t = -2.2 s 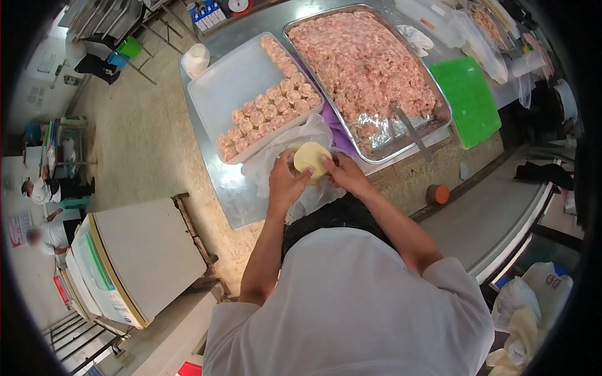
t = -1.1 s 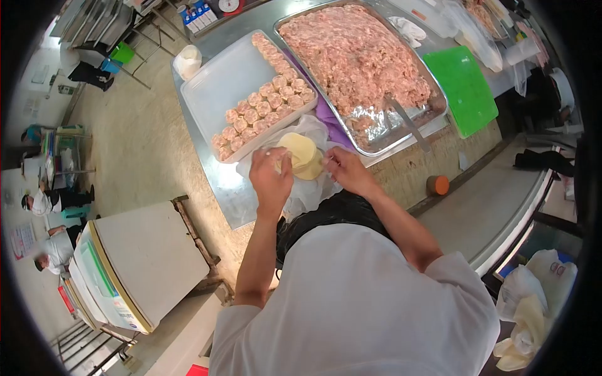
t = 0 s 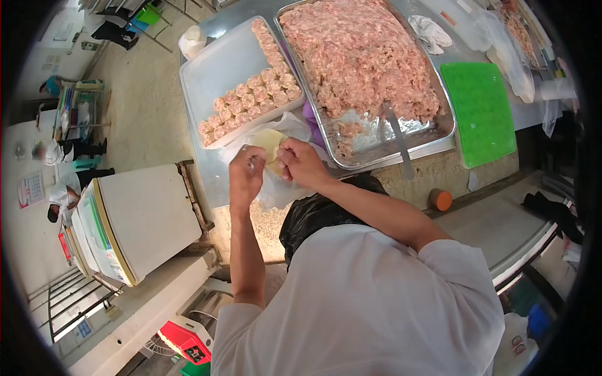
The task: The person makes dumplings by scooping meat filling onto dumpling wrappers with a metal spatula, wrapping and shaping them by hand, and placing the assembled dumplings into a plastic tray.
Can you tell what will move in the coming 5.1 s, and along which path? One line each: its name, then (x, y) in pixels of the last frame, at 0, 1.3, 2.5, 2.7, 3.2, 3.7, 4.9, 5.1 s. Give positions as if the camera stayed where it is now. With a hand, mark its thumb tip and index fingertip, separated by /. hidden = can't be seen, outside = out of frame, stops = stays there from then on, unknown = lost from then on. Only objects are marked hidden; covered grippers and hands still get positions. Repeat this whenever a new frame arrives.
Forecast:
metal spatula: (399, 138) (399, 138) (383, 142) (389, 120) (381, 142) (372, 156) (377, 152) (366, 150)
round yellow dumpling wrapper: (268, 145) (300, 172) (290, 175) (283, 177) (293, 173) (300, 164) (290, 165) (302, 156)
left hand: (264, 155)/(264, 153) (288, 152)/(304, 147) (281, 169)/(284, 155) (276, 171)/(278, 158) (286, 167)/(291, 154) (286, 160)/(293, 146) (264, 160)/(285, 144) (272, 151)/(291, 135)
right hand: (278, 151)/(279, 156) (309, 158)/(312, 157) (409, 143)/(391, 141) (410, 128)/(400, 124) (392, 142)/(391, 142) (385, 160)/(384, 168) (397, 148)/(393, 148) (389, 157)/(379, 154)

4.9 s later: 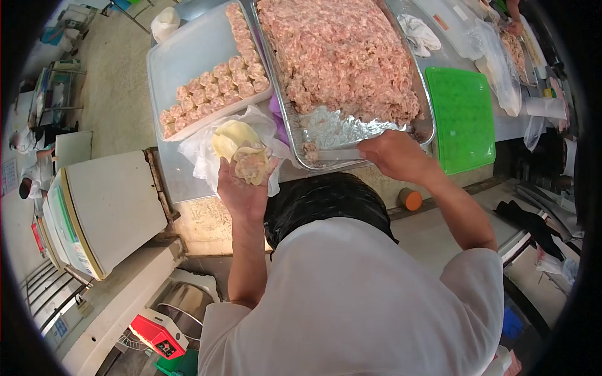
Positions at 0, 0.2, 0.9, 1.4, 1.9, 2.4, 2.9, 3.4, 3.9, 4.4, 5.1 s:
metal spatula: (346, 154) (333, 154) (341, 116) (333, 132) (354, 144) (316, 151) (315, 158) (341, 143) (342, 142) (355, 145) (306, 150)
round yellow dumpling wrapper: (251, 164) (264, 155) (254, 149) (249, 151) (255, 147) (274, 138) (265, 152) (238, 164) (257, 153) (255, 154) (269, 143)
left hand: (223, 157)/(246, 141) (231, 149)/(253, 131) (223, 143)/(241, 126) (224, 148)/(242, 130) (227, 141)/(247, 125) (248, 127)/(267, 116) (230, 141)/(250, 133) (213, 158)/(231, 148) (230, 144)/(253, 134) (229, 145)/(251, 133) (241, 132)/(258, 124)
right hand: (369, 153)/(365, 152) (360, 163)/(349, 159) (362, 127)/(357, 124) (361, 144)/(352, 137) (370, 157)/(364, 151) (350, 166)/(335, 147) (352, 162)/(338, 149) (364, 148)/(361, 144) (367, 147)/(367, 147) (368, 151)/(373, 158) (339, 162)/(325, 145)

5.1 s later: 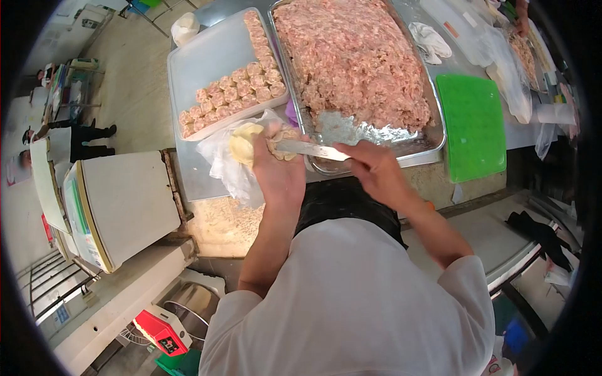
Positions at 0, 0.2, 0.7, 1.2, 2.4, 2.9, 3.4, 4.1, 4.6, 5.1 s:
metal spatula: (318, 150) (347, 154) (353, 162) (363, 140) (366, 144) (345, 161) (341, 167) (340, 162) (323, 167) (339, 147)
round yellow dumpling wrapper: (284, 144) (309, 163) (307, 181) (298, 171) (279, 174) (302, 171) (298, 179) (297, 174) (294, 179) (285, 167)
left hand: (258, 133)/(273, 126) (300, 162)/(302, 149) (332, 195)/(326, 181) (325, 184)/(317, 156) (305, 176)/(295, 173) (332, 186)/(324, 160) (327, 181)/(317, 175) (325, 181)/(316, 173) (316, 181)/(308, 179) (313, 184)/(301, 150)
right hand: (350, 164)/(337, 148) (376, 151)/(374, 142) (377, 151)/(389, 152) (389, 134)/(395, 132) (382, 138)/(385, 148) (374, 155)/(377, 152) (368, 160)/(376, 160) (366, 153)/(376, 154) (350, 156)/(357, 156) (364, 139)/(381, 144)

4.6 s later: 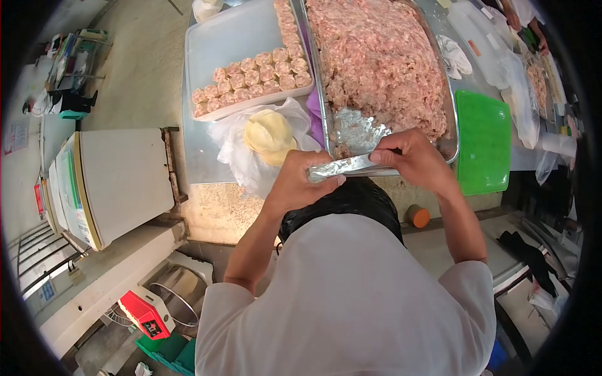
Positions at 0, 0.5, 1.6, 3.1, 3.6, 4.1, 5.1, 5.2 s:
metal spatula: (346, 165) (364, 148) (327, 177) (337, 183) (348, 183) (376, 148) (373, 113) (368, 119)
round yellow dumpling wrapper: (317, 174) (309, 160) (196, 77) (201, 81) (210, 78) stops
round yellow dumpling wrapper: hidden hidden (269, 131) (269, 131) (269, 131) (281, 137) (271, 142) (273, 144)
left hand: (338, 179)/(330, 175) (335, 182)/(326, 145) (197, 87)/(202, 70) (205, 80)/(199, 73) (204, 66)/(211, 59) (284, 142)/(282, 133) (260, 137)/(262, 121) (264, 138)/(266, 120)
right hand: (375, 158)/(380, 159) (390, 143)/(404, 150) (348, 181)/(356, 196) (360, 186)/(370, 202) (373, 188)/(380, 199) (390, 175)/(387, 162) (394, 133)/(379, 117) (392, 136)/(378, 125)

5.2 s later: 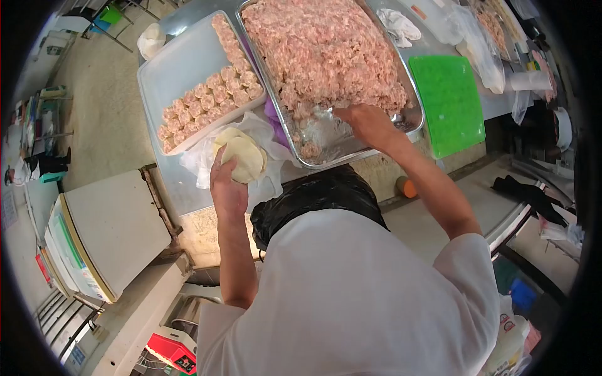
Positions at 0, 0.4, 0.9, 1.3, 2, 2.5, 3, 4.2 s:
metal spatula: (326, 111) (334, 144) (346, 143) (332, 144) (347, 110) (348, 123) (337, 151) (334, 161)
round yellow dumpling wrapper: (243, 160) (263, 164) (266, 148) (254, 132) (250, 161) (252, 161) (252, 158) (308, 176)
left hand: (232, 158)/(230, 139) (256, 162)/(258, 143) (252, 144)/(255, 129) (230, 130)/(245, 112) (222, 155)/(239, 136) (223, 155)/(237, 138) (225, 152)/(242, 136) (330, 197)/(327, 169)
right hand: (353, 121)/(338, 114) (350, 145)/(347, 144) (360, 148)/(351, 153) (366, 151)/(352, 143) (372, 117)/(362, 115) (373, 133)/(365, 131) (366, 154)/(360, 154) (353, 151)/(362, 145)

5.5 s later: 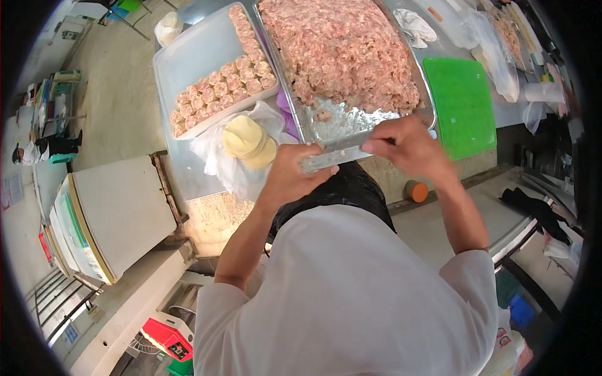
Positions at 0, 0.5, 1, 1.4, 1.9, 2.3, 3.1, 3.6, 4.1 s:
metal spatula: (340, 156) (336, 154) (318, 155) (310, 148) (303, 150) (297, 171) (300, 180) (296, 181) (301, 176)
round yellow dumpling wrapper: (309, 164) (293, 164) (282, 169) (257, 162) (213, 155) (164, 108) (167, 101) (167, 103) (181, 99)
left hand: (332, 170)/(325, 163) (320, 175)/(311, 158) (304, 175)/(297, 167) (281, 177)/(271, 152) (216, 173)/(221, 143) (164, 116)/(168, 100) (166, 102)/(172, 87) (165, 91)/(171, 77) (186, 86)/(191, 78)
right hand: (367, 148)/(378, 149) (362, 142)/(380, 146) (344, 145)/(362, 149) (332, 141)/(354, 151) (323, 147)/(339, 158) (306, 173)/(318, 183) (313, 180)/(323, 190) (314, 182)/(324, 191) (315, 189)/(316, 184)

